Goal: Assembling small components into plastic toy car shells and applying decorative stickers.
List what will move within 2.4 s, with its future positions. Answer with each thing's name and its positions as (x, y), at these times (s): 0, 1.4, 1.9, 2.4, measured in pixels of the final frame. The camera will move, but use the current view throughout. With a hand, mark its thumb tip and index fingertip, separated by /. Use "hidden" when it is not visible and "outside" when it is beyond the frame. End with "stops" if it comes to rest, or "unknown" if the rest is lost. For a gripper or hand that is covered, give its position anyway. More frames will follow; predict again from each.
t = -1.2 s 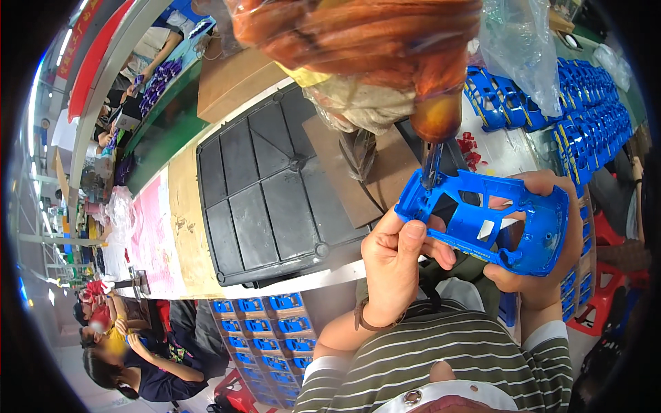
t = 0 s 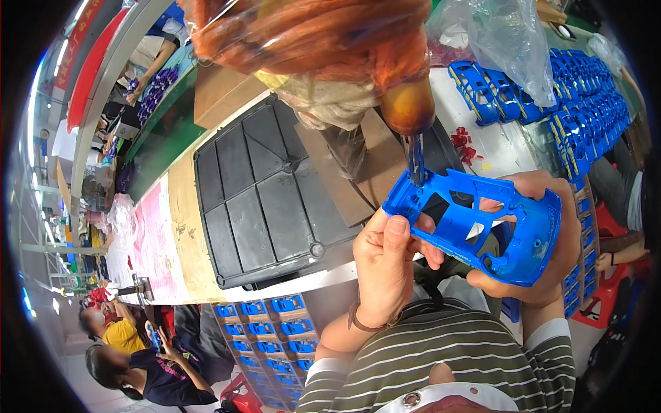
blue plastic toy car shell: (473, 221) (470, 223) (471, 219) (488, 237)
left hand: (393, 219)/(422, 210) (393, 218)/(419, 201) (395, 205)/(424, 202) (419, 222)/(452, 223)
right hand: (461, 279)/(515, 187) (452, 287)/(512, 194) (453, 271)/(512, 185) (470, 289)/(525, 214)

